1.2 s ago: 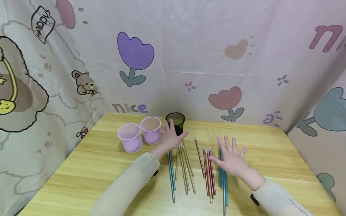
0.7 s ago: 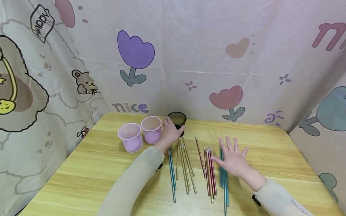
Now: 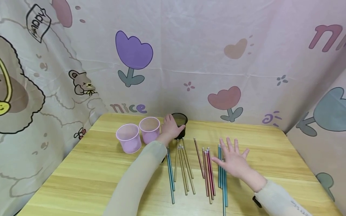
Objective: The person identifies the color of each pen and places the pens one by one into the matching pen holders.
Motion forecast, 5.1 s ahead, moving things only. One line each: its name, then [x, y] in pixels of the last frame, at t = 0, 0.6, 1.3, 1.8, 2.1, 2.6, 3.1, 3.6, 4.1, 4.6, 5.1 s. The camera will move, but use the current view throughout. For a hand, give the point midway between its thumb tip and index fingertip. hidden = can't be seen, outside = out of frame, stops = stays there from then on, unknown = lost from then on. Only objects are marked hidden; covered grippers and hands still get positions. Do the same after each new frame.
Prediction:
teal pencil: [226, 182] [226, 182] [226, 182] [226, 182] [227, 176] [228, 174] [228, 163] [226, 156] [221, 136] [212, 115] [200, 115]

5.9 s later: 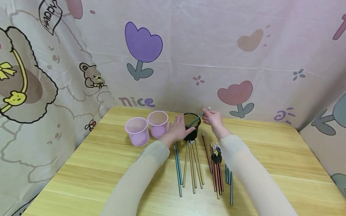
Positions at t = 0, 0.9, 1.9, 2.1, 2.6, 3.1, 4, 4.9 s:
teal pencil: [231, 181] [231, 181] [231, 181] [232, 178] [237, 170] [237, 164] [239, 152] [224, 118]
right hand: [202, 110] [232, 142] [231, 165] [230, 165] [232, 157] [234, 152] [240, 140] [233, 111]

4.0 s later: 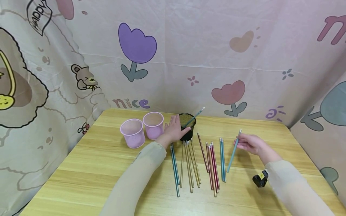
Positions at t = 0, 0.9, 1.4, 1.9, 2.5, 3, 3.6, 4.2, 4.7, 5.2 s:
teal pencil: [234, 151] [219, 117] [215, 115] [213, 112] [201, 115] [193, 119] stops
right hand: [235, 138] [227, 110] [223, 109] [220, 107] [206, 109] [206, 112] [224, 135] [223, 152] [223, 151] [225, 147]

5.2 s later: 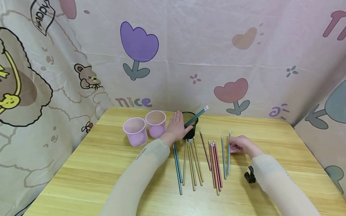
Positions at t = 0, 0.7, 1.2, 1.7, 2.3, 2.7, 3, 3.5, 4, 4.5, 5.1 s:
teal pencil: [229, 152] [227, 143] [225, 128] [221, 113] [212, 109] [208, 112] [205, 113] [197, 118] [197, 118] [197, 118] hidden
right hand: [227, 145] [226, 135] [226, 123] [225, 110] [215, 107] [209, 109] [206, 110] [208, 110] [217, 119] [225, 139] [222, 149]

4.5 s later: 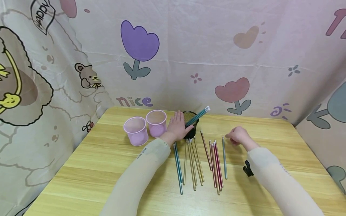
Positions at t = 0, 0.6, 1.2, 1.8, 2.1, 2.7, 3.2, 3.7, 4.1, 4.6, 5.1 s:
teal pencil: [225, 157] [224, 156] [225, 154] [225, 147] [225, 141] [225, 131] [221, 115] [219, 110] [212, 111] [206, 114] [199, 116]
right hand: [226, 139] [223, 149] [221, 146] [222, 139] [224, 134] [226, 126] [225, 112] [222, 107] [215, 107] [208, 110] [213, 109]

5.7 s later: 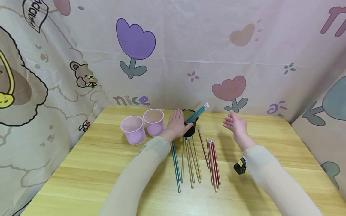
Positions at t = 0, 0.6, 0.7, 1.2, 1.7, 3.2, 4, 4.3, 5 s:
pink plastic cup: [154, 122] [154, 122] [154, 122] [154, 122] [155, 123] [167, 123] [168, 124] [168, 124] [169, 127]
red pencil: [217, 161] [217, 161] [217, 161] [217, 161] [217, 161] [217, 161] [218, 158] [219, 153] [225, 133]
left hand: [184, 116] [187, 115] [187, 115] [174, 111] [151, 113] [164, 116] [164, 118] [164, 118] [165, 120]
right hand: [227, 113] [233, 114] [232, 114] [234, 115] [235, 116] [218, 145] [213, 150] [214, 144] [224, 124]

